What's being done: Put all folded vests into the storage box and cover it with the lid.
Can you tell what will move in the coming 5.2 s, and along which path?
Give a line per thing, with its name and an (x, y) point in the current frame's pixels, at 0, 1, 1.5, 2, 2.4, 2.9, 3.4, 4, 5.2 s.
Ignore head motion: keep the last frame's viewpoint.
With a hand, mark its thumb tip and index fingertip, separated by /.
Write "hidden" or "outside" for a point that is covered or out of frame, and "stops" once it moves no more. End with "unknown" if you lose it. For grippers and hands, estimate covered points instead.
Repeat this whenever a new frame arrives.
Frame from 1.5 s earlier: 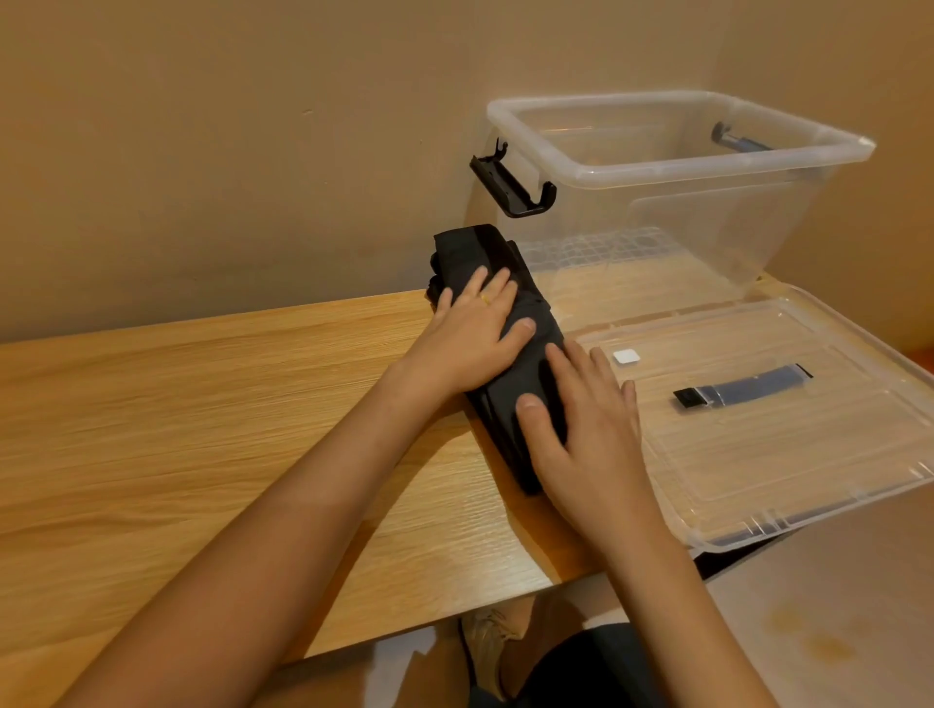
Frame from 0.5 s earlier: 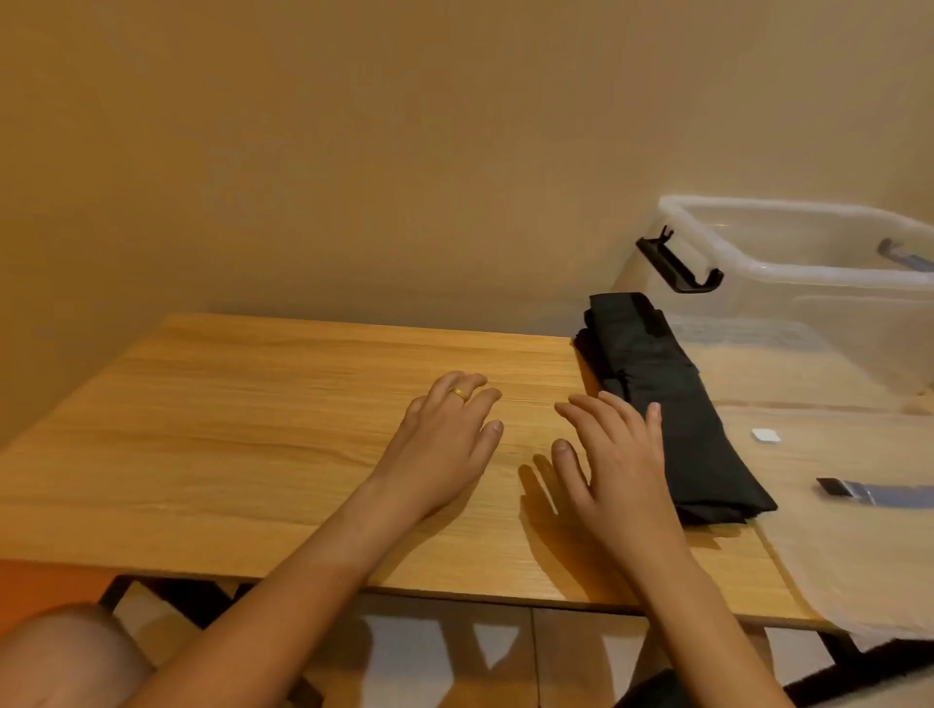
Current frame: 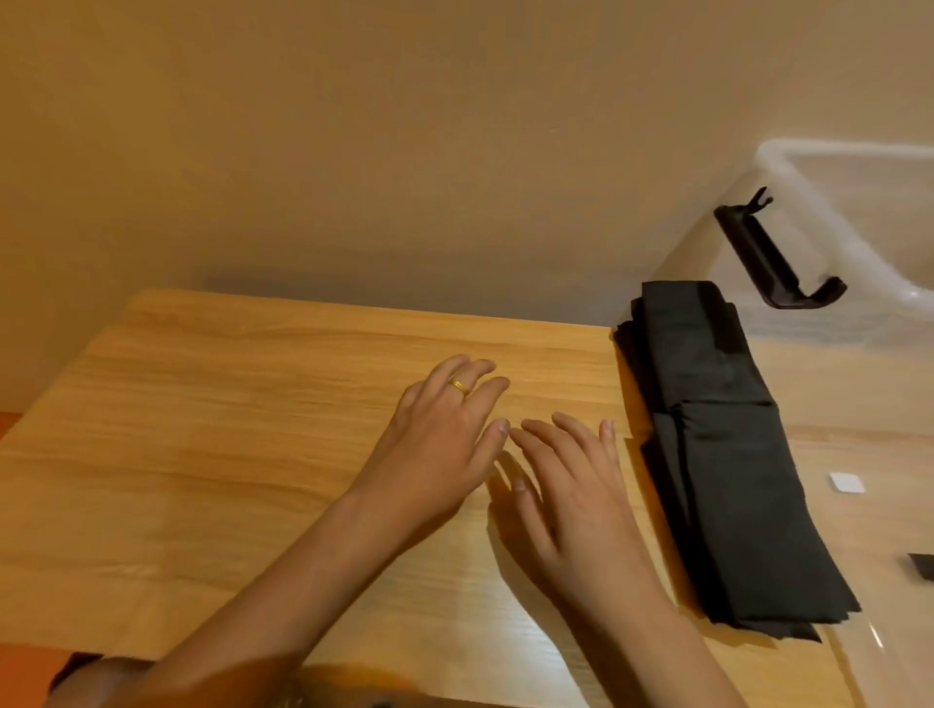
folded black vest: (744, 508) (744, 508) (744, 508) (744, 508) (744, 508) (747, 505) (768, 500) (780, 517) outside
left hand: (503, 416)/(504, 376) outside (898, 390)/(828, 338) (786, 412)/(746, 374) (724, 434)/(707, 401) (730, 470)/(716, 410) (746, 482)/(691, 405) (736, 490)/(685, 423) outside
right hand: (519, 480)/(507, 433) outside outside (930, 483)/(867, 441) (850, 486)/(820, 435) (819, 540)/(814, 463) (861, 510)/(863, 439) (885, 540)/(869, 451) outside

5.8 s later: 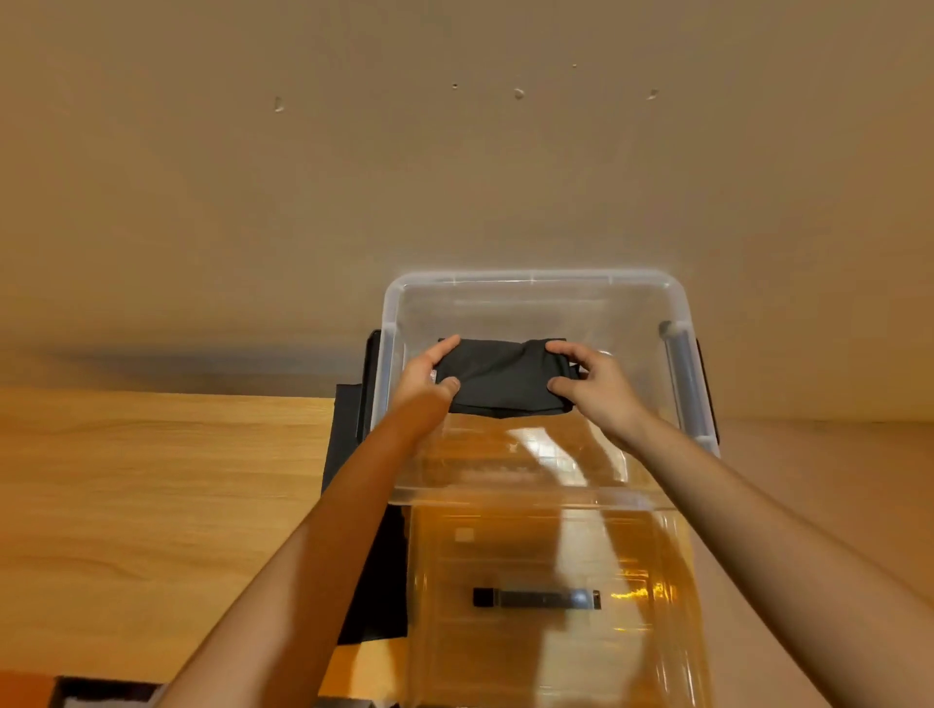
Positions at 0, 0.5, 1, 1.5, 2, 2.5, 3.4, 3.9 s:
left hand: (452, 383)/(452, 338) (448, 376)/(453, 341) (467, 359)/(444, 354) (469, 398)/(477, 353) (293, 537)/(313, 517) (347, 549)/(369, 519) (357, 543)/(375, 516) (358, 532)/(370, 500)
right hand: (549, 382)/(546, 345) (530, 379)/(525, 342) (529, 387)/(523, 352) (518, 405)/(526, 362) (397, 611)/(395, 581) (386, 637)/(404, 596) (431, 598)/(442, 562) (390, 635)/(426, 585)

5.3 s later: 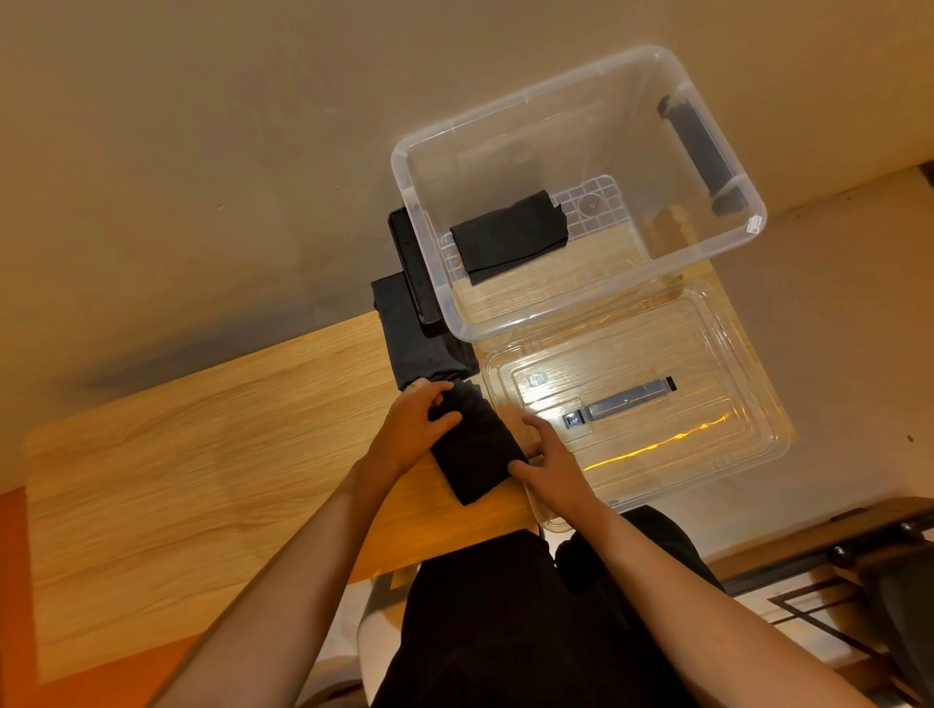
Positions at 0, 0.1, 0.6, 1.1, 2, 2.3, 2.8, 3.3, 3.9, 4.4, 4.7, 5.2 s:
folded black vest: (476, 441) (477, 442) (474, 440) (472, 433) (469, 442) (463, 450) (459, 455) (467, 433) (520, 298) (581, 186) (584, 173) (521, 208)
left hand: (458, 412)/(452, 380) (462, 411)/(460, 389) (451, 407)/(458, 382) (446, 397)/(455, 384) (438, 409)/(440, 420) (432, 425)/(435, 420) (425, 449)/(425, 422) (428, 433)/(422, 383) (461, 289)/(424, 218) (535, 185)/(510, 139) (551, 179)/(528, 138) (483, 225)/(460, 194)
right hand: (511, 465)/(521, 416) (511, 465)/(521, 416) (498, 456)/(498, 448) (509, 444)/(504, 447) (503, 453)/(507, 435) (501, 464)/(508, 447) (489, 476)/(511, 459) (515, 457)/(529, 411) (588, 313)/(618, 225) (632, 184)/(626, 134) (630, 170)/(622, 127) (564, 208)/(551, 170)

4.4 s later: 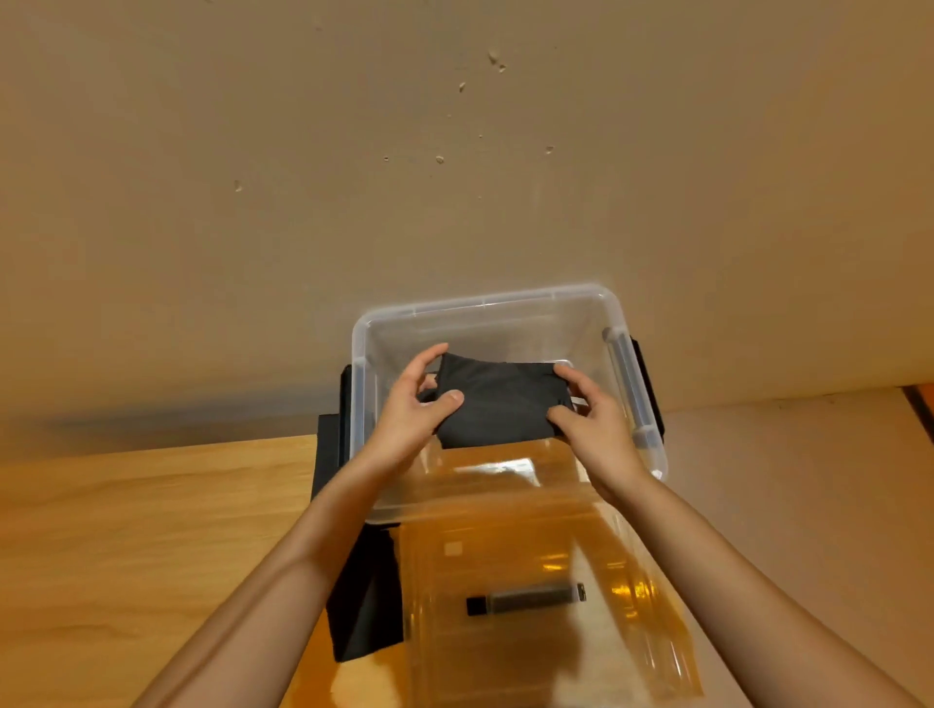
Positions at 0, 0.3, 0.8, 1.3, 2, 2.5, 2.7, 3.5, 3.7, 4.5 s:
folded black vest: (502, 401) (525, 373) (472, 381) (465, 392) stops
folded black vest: (368, 596) (368, 596) (368, 596) (368, 596) (368, 596) (368, 596) (368, 596) (356, 591) (355, 596) (315, 628)
left hand: (458, 394)/(447, 347) (493, 373)/(481, 332) (433, 388)/(421, 354) (424, 394)/(415, 367) (443, 409)/(432, 376) (414, 431)/(421, 393) (315, 490)/(329, 456) (340, 555)/(329, 524) (331, 561)/(326, 529) (282, 634)/(275, 598)
right hand: (549, 410)/(553, 364) (567, 381)/(568, 341) (510, 391)/(507, 353) (499, 403)/(498, 368) (493, 410)/(492, 375) (479, 423)/(479, 384) (423, 503)/(423, 463) (376, 621)/(392, 584) (376, 633)/(389, 600) (352, 633)/(366, 610)

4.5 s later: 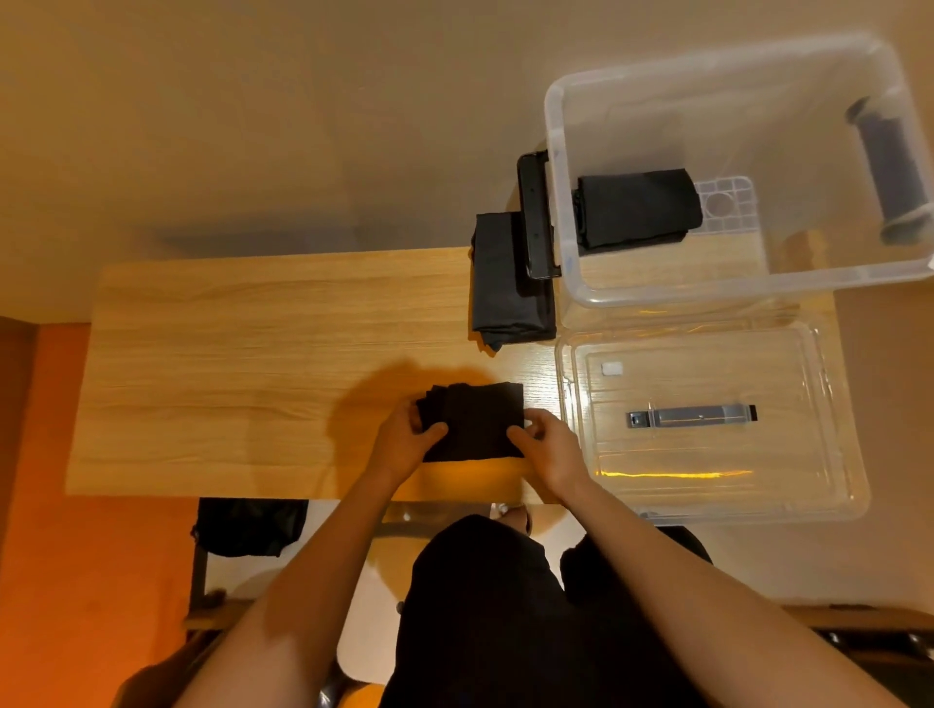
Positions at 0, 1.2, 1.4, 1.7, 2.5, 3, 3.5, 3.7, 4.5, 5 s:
folded black vest: (473, 422) (475, 420) (476, 422) (478, 426) (588, 364) (817, 219) (754, 162) (689, 168) (640, 188) (635, 195)
left hand: (444, 424)/(428, 396) (447, 427)/(436, 387) (459, 434)/(456, 401) (448, 438)/(456, 408) (544, 386)/(532, 330) (737, 239)/(713, 198) (696, 171)/(701, 131) (643, 174)/(641, 138) (607, 194)/(594, 167) (648, 189)/(659, 164)
right hand: (514, 427)/(520, 412) (514, 424)/(499, 398) (516, 426)/(499, 398) (520, 430)/(499, 401) (631, 361)/(607, 310) outside (811, 165)/(797, 118) (732, 174)/(722, 132) (678, 197)/(663, 166) (739, 190)/(730, 164)

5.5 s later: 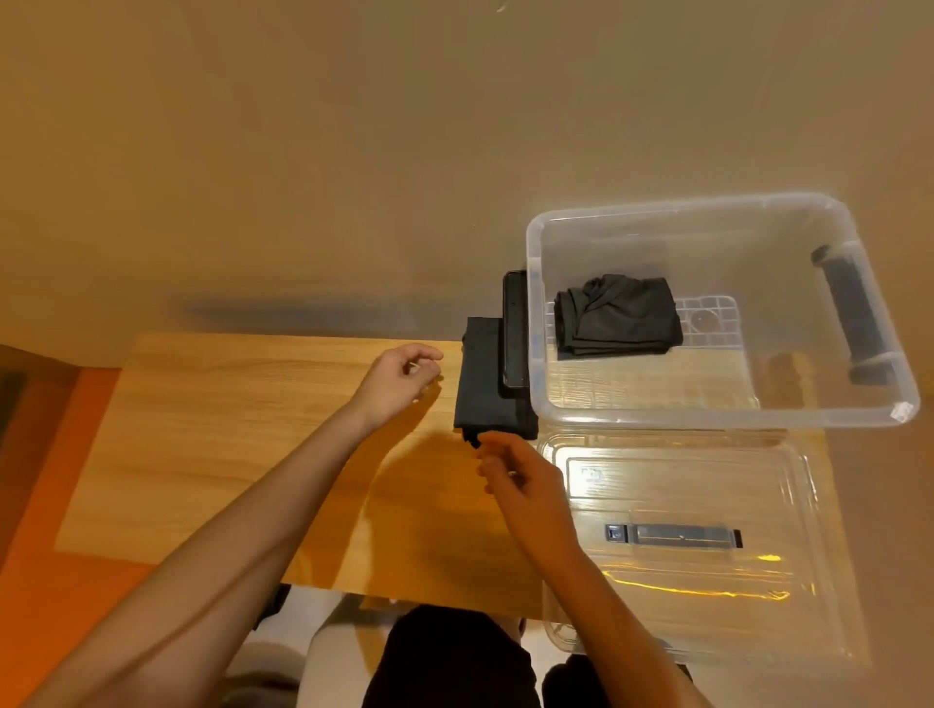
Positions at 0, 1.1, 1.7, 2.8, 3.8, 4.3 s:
folded black vest: (487, 380) (486, 376) (476, 384) (403, 435) (659, 375) (657, 353)
left hand: (436, 363)/(445, 356) (490, 324)/(495, 321) (466, 348)/(470, 340) (361, 415)/(393, 411) (598, 373)/(597, 300) (617, 358)/(625, 318)
right hand: (487, 449)/(480, 431) (499, 427)/(516, 410) (487, 413)/(496, 410) (436, 405)/(434, 392) (728, 396)/(740, 313) (689, 371)/(675, 328)

